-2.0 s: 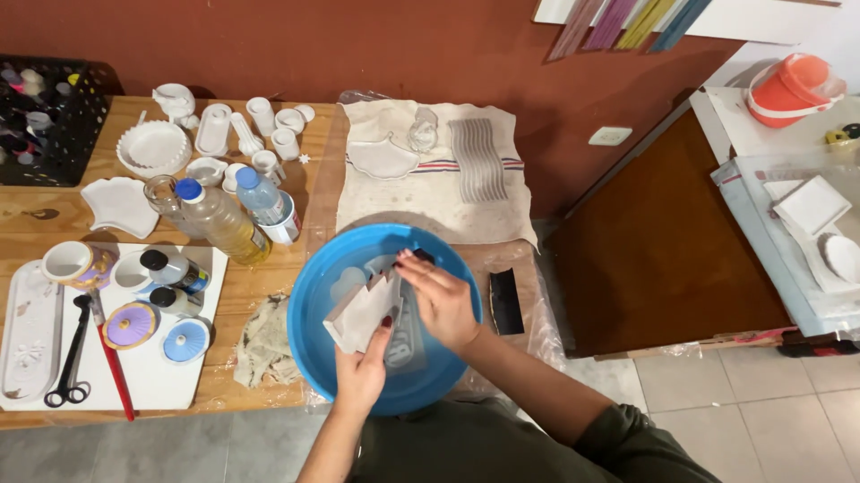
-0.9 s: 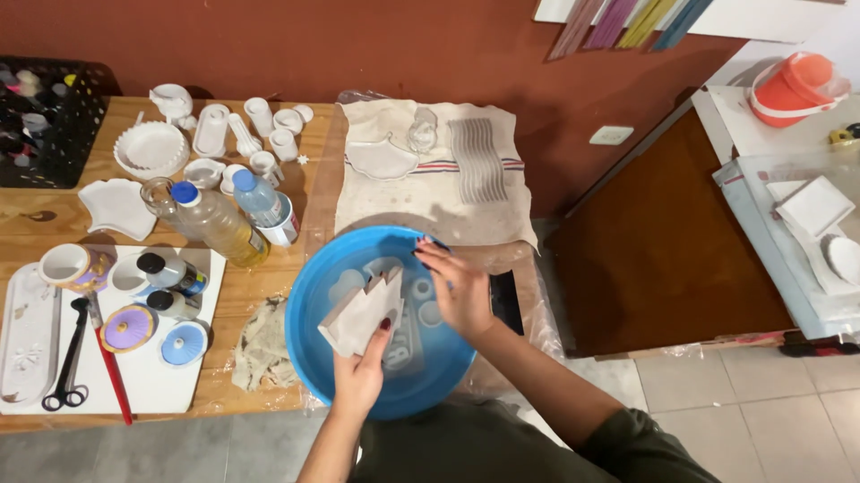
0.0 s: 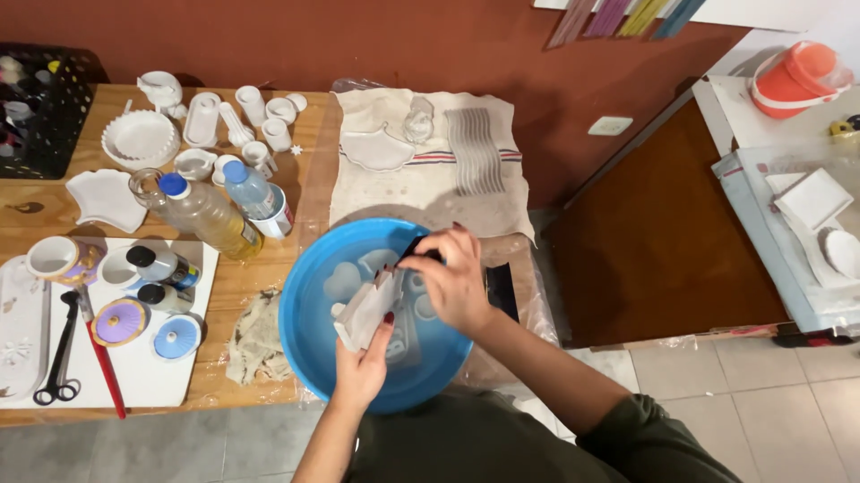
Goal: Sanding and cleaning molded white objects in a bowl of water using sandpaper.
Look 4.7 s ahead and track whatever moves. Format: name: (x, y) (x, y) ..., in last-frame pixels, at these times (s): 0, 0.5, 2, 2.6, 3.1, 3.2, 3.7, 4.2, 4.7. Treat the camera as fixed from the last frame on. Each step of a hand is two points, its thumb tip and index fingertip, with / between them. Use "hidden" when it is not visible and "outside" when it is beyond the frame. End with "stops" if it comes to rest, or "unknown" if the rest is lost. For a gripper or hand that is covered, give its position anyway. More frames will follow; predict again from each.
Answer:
white tree-shaped dish: (367, 310) (369, 310) (356, 305) (348, 307) stops
black sandpaper piece: (418, 251) (423, 253) (424, 252) (399, 260) (391, 264) (400, 261) (388, 267) stops
left hand: (388, 324)/(379, 294) (390, 325)/(380, 292) (358, 314)/(369, 289) (380, 319)/(373, 293) (381, 320)/(374, 291) (382, 319)/(376, 288) (381, 317)/(372, 287) (381, 316)/(372, 286) (387, 320)/(378, 292)
right hand: (421, 278)/(405, 269) (423, 275)/(408, 269) (430, 280)/(408, 282) (397, 295)/(377, 271) (397, 295)/(373, 276) (397, 295)/(373, 276) (388, 300)/(368, 278) (389, 298)/(368, 276) (397, 304)/(374, 292)

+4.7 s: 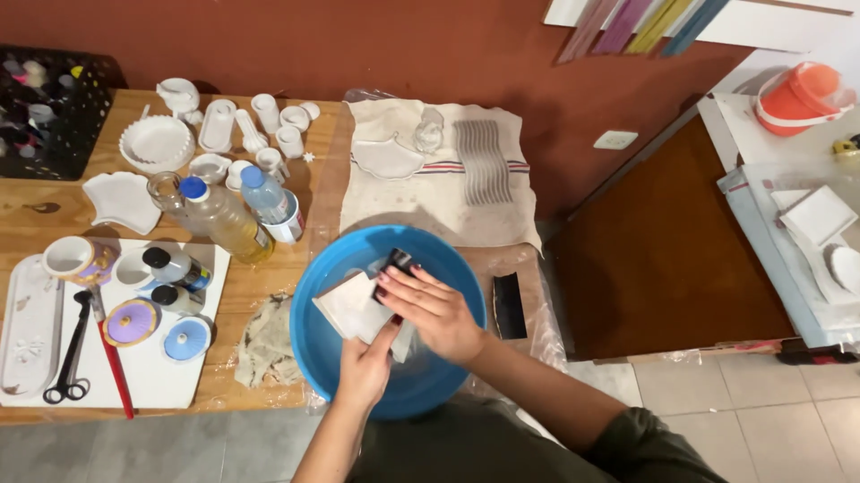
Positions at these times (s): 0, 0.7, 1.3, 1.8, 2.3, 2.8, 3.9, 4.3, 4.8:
white tree-shaped dish: (357, 310) (362, 309) (414, 301) (428, 291) (441, 286) (386, 297) (394, 312) (384, 305) (392, 326)
black sandpaper piece: (394, 270) (401, 271) (510, 277) (513, 275) (519, 278) (510, 292) stops
left hand: (395, 319)/(387, 292) (396, 324)/(391, 299) (391, 319)/(407, 273) (410, 298)/(421, 266) (425, 305)/(434, 279) (357, 289)/(373, 290) (374, 287)/(376, 302) (365, 289)/(394, 283) (359, 311)/(391, 297)
right hand: (407, 303)/(384, 290) (408, 306)/(384, 293) (524, 288)/(508, 271) (518, 292)/(507, 273) (515, 297)/(514, 267) (431, 285)/(423, 281) (434, 308)/(431, 270) (414, 317)/(400, 300) (400, 289)/(391, 275)

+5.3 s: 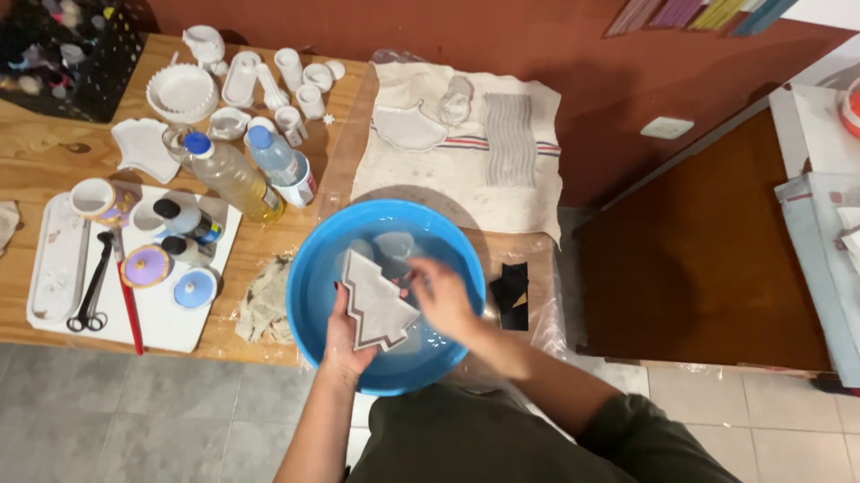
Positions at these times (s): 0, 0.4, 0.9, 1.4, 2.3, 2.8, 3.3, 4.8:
white tree-shaped dish: (376, 305) (372, 300) (370, 285) (370, 282) (407, 292) (409, 298) (380, 269) (435, 167)
left hand: (337, 281)/(378, 272) (340, 278)/(376, 271) (332, 265)/(380, 252) (335, 264)/(371, 253) (384, 268)/(382, 265) (357, 265)/(366, 274) (372, 274)/(389, 272) (361, 281)/(355, 253)
right hand: (415, 280)/(408, 262) (384, 266)/(376, 255) (404, 344)/(390, 321) (392, 266)/(382, 255) (430, 297)/(424, 284) (424, 295)/(419, 290) (403, 312)/(389, 287) (453, 189)/(449, 181)

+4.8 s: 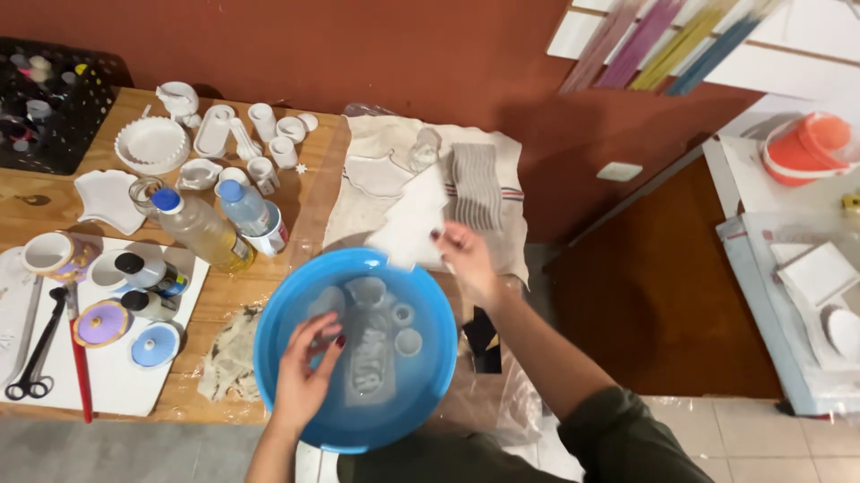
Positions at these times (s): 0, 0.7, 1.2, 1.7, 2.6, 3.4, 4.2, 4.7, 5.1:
black sandpaper piece: (480, 331) (480, 331) (480, 331) (480, 331) (480, 331) (481, 329) (397, 331) (399, 321) (389, 339)
white molded letter M: (371, 341) (371, 341) hidden hidden (384, 333) (361, 349) (377, 340) (373, 323) (385, 340)
left hand: (339, 344)/(332, 315) (312, 354)/(307, 334) (380, 365)/(360, 340) (382, 338)/(385, 327) (358, 334)/(367, 318) (344, 332)/(369, 331) (355, 345)/(371, 332) (364, 343)/(358, 314) (352, 332)/(357, 306)
right hand: (432, 244)/(428, 235) (456, 243)/(455, 230) (453, 316)/(448, 302) (448, 328)/(443, 313) (400, 334)/(394, 329) (483, 324)/(499, 312) (402, 338)/(383, 324) (408, 325)/(396, 317) (406, 321)/(390, 322)

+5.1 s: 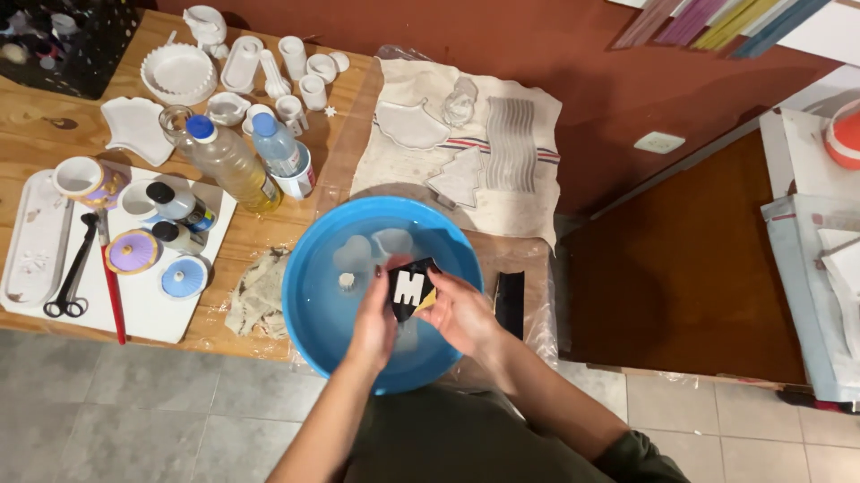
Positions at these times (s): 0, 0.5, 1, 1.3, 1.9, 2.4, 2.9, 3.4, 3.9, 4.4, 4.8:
black sandpaper piece: (413, 287) (393, 279) (389, 293) (406, 285) (377, 294) (368, 279) (367, 273) (365, 271) (359, 265) (339, 251) (344, 252)
white molded letter M: (408, 288) (399, 286) (412, 280) (425, 274) (403, 287) (383, 292) (388, 295) (385, 293) (376, 284) (358, 269) (350, 255)
left hand: (383, 273)/(387, 249) (374, 279)/(395, 259) (360, 278)/(391, 262) (350, 279)/(385, 268) (358, 268)/(390, 242) (350, 260)/(386, 233) (342, 257)/(379, 225) (334, 255)/(376, 222) (332, 249)/(373, 219) (314, 235)/(358, 207) (320, 238)/(363, 214)
right hand: (434, 270)/(418, 269) (397, 302)/(405, 278) (426, 289)/(418, 276) (437, 279)/(429, 264) (404, 305)/(406, 273) (386, 313)/(384, 287) (392, 314)/(391, 288) (391, 312)/(390, 284) (381, 301)/(381, 276) (362, 288)/(365, 261) (351, 270)/(356, 246)

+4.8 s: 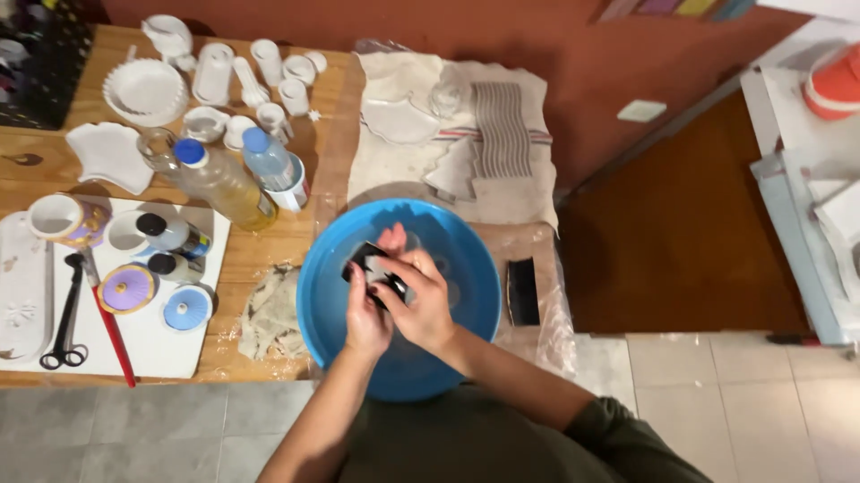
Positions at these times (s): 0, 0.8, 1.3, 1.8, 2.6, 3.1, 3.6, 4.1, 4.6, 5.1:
black sandpaper piece: (372, 271) (364, 255) (370, 257) (378, 260) (372, 267) (352, 266) (356, 282) (357, 278) (381, 270) (382, 267)
white molded letter M: (376, 271) (379, 273) (386, 278) (397, 281) (478, 266) (417, 286) (417, 284) (416, 281) (415, 278) (389, 266)
left hand: (345, 259)/(383, 227) (344, 246)/(378, 214) (348, 244)/(386, 213) (352, 244)/(392, 214) (339, 244)/(377, 214) (324, 248)/(356, 213) (326, 262)/(356, 229) (324, 257)/(358, 227) (363, 249)/(386, 220) (355, 248)/(399, 221)
right hand: (379, 287)/(382, 262) (384, 291)/(385, 265) (392, 293)/(392, 268) (401, 298)/(405, 272) (501, 262)/(463, 258) (422, 303)/(409, 271) (377, 332)/(357, 318) (367, 347)/(356, 325) (420, 292)/(425, 264) (398, 286)/(393, 273)

